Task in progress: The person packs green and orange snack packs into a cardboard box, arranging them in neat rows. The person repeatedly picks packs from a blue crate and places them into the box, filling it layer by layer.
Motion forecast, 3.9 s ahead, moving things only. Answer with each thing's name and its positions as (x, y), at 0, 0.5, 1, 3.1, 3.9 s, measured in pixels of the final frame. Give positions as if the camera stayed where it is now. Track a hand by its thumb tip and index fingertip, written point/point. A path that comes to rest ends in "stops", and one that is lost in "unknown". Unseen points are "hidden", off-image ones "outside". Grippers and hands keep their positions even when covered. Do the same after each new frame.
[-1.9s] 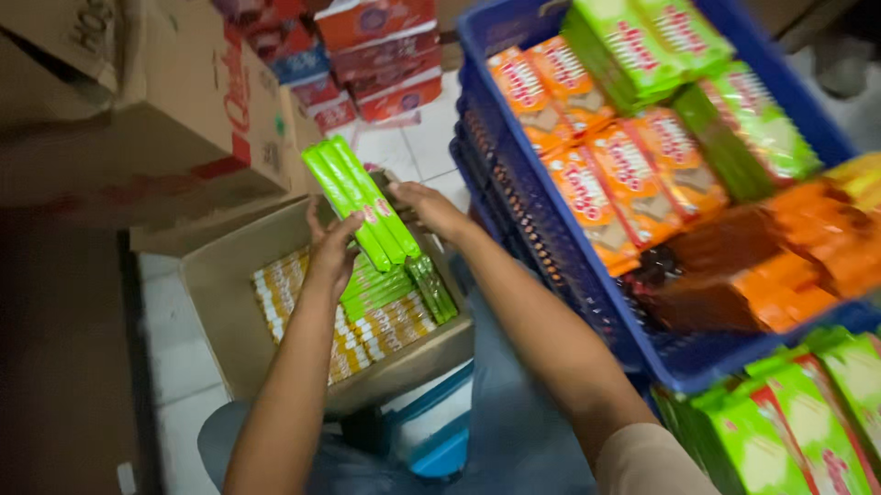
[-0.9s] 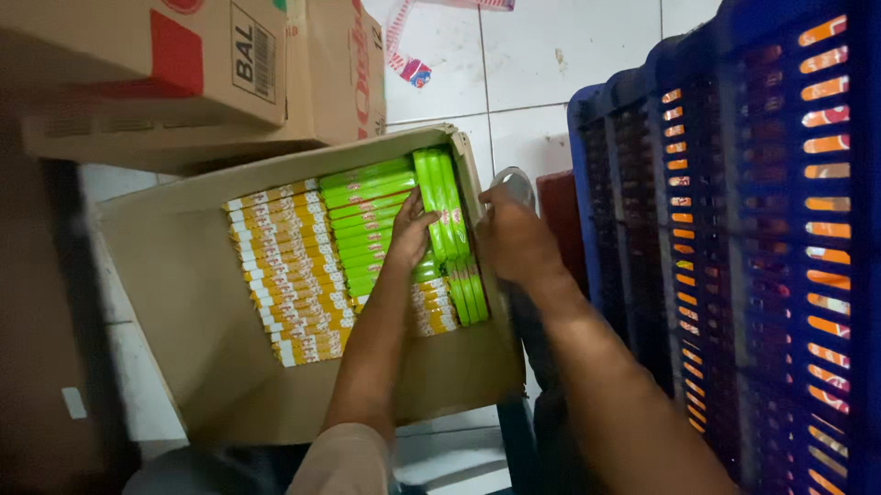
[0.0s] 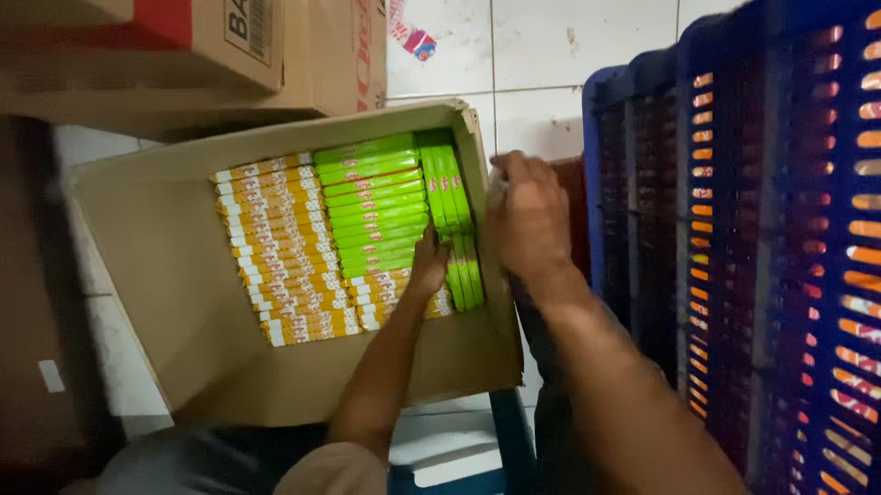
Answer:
bunch of green wafer packs: (445, 186) (442, 168) (436, 169) (436, 160) (439, 153)
left hand: (450, 248)/(435, 230) (452, 258)/(434, 237) (441, 258)/(442, 254) (417, 195)/(405, 170) (469, 222)/(453, 155)
right hand: (494, 197)/(491, 172) (435, 220)/(436, 202) (424, 214)/(434, 191) (431, 205)/(436, 180) (430, 218)/(445, 213)

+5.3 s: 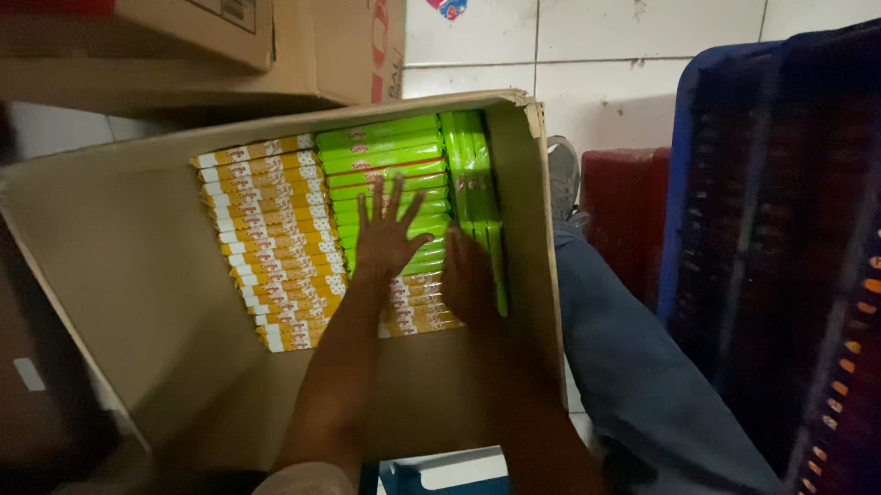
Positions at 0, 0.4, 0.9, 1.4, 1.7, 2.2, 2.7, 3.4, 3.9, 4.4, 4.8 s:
left hand: (436, 246)/(426, 200) (414, 274)/(404, 223) (401, 312)/(399, 273) (395, 433)/(389, 415) outside outside outside outside outside outside outside/(27, 465)
right hand: (452, 271)/(452, 239) (418, 287)/(434, 245) (422, 313)/(430, 281) (436, 432)/(445, 411) outside outside unknown

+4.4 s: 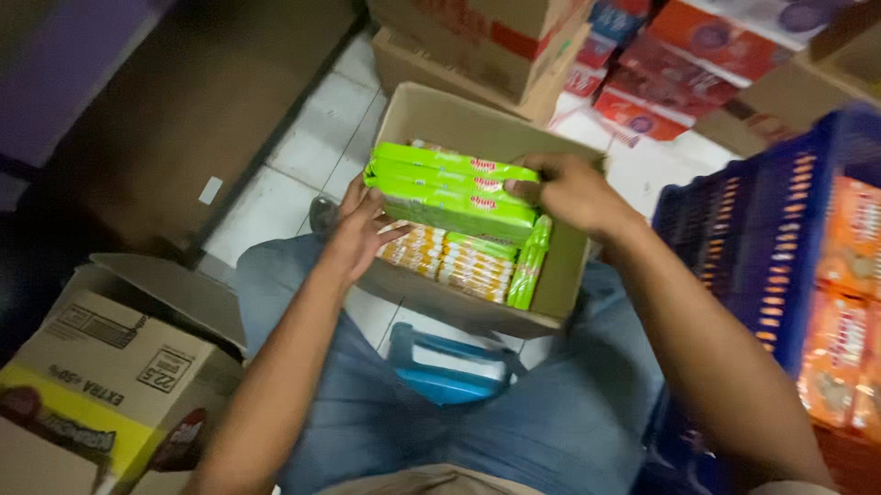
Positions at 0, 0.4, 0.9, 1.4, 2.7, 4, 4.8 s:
bunch of green wafer packs: (452, 190) (403, 163) (385, 215) (385, 233) (405, 259) (421, 248) (421, 248)
left hand: (382, 197)/(378, 177) (398, 174)/(376, 160) (358, 201)/(357, 205) (355, 208)/(361, 214) (356, 209)/(361, 211) (432, 180)/(431, 147) outside
right hand: (514, 194)/(506, 178) (415, 208)/(423, 163) (401, 245)/(403, 222) (394, 250)/(392, 235) (441, 265)/(445, 274) (548, 225)/(549, 204) outside

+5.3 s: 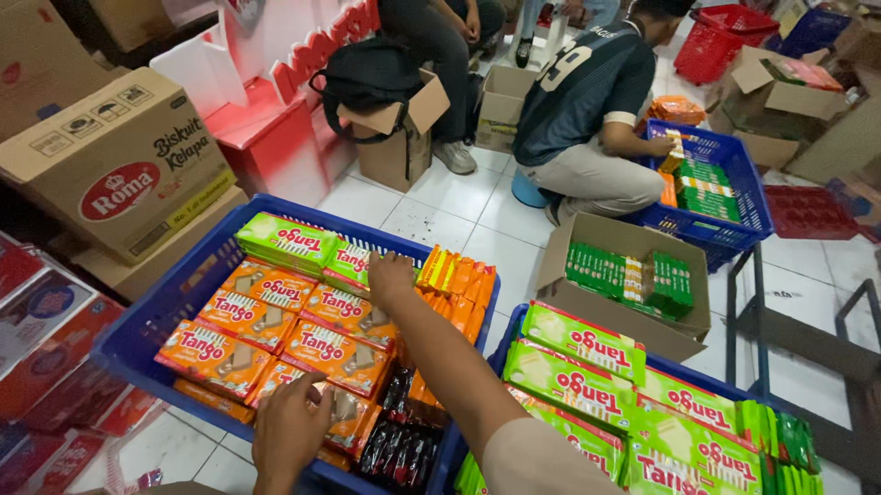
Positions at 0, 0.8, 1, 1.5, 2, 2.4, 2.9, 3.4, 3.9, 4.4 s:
bunch of green wafer packs: (361, 267) (256, 346) (132, 456) outside outside outside outside outside outside outside
left hand: (332, 397)/(325, 386) (272, 414)/(259, 391) (131, 478)/(103, 466) outside outside outside outside outside outside outside
right hand: (372, 301)/(378, 268) (262, 361)/(284, 297) (185, 453)/(196, 374) outside outside outside outside outside outside outside

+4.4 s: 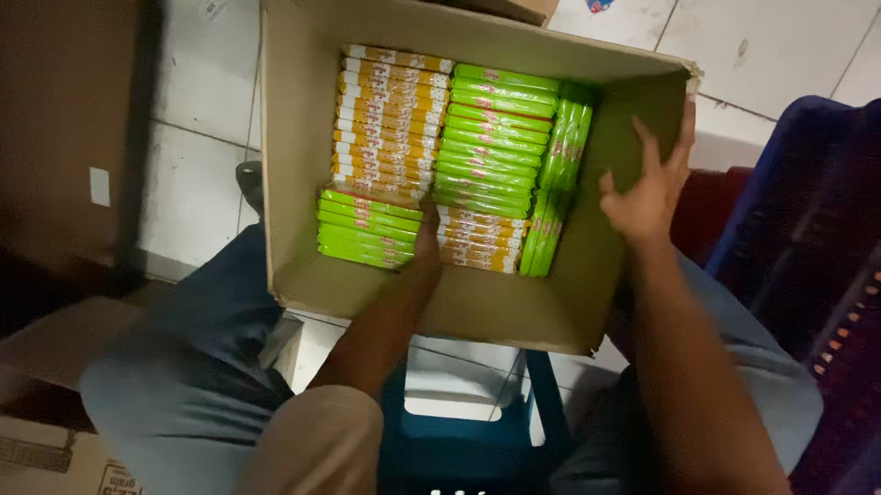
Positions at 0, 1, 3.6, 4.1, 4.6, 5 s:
left hand: (429, 227)/(430, 210) (402, 207)/(370, 198) unknown
right hand: (609, 174)/(631, 125) (612, 180)/(633, 131) outside outside outside unknown

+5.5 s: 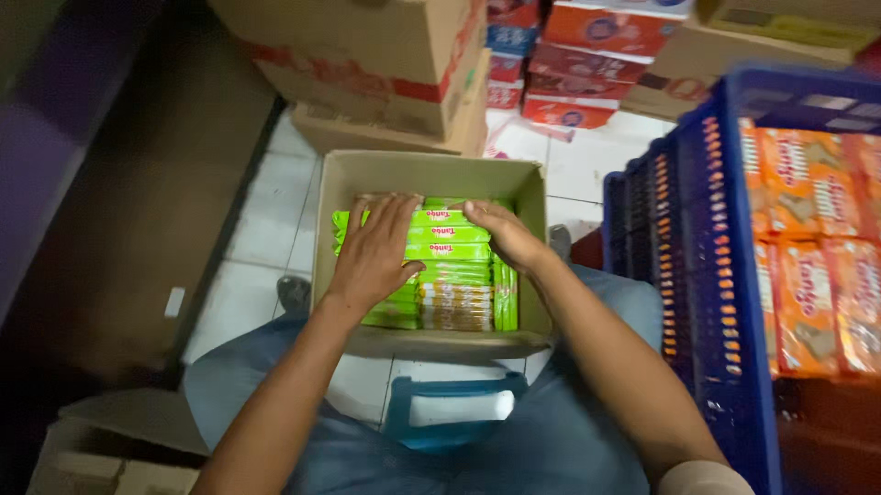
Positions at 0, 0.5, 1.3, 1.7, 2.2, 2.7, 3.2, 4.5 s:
bunch of green wafer packs: (413, 234) (390, 241) (384, 265) (381, 265) (381, 273) (377, 247) (369, 250) (370, 258)
left hand: (420, 271)/(419, 202) (392, 276)/(403, 225) (381, 285)/(395, 259) (394, 280)/(398, 260) (414, 283)/(401, 269) (340, 247)/(309, 218) (322, 242)/(316, 227) (325, 245)/(318, 231)
right hand: (466, 205)/(461, 205) (430, 219)/(426, 215) (451, 244)/(460, 242) (452, 250)/(462, 247) (453, 260)/(461, 255) (429, 257)/(441, 249) (402, 264)/(406, 259) (408, 259)/(422, 269)

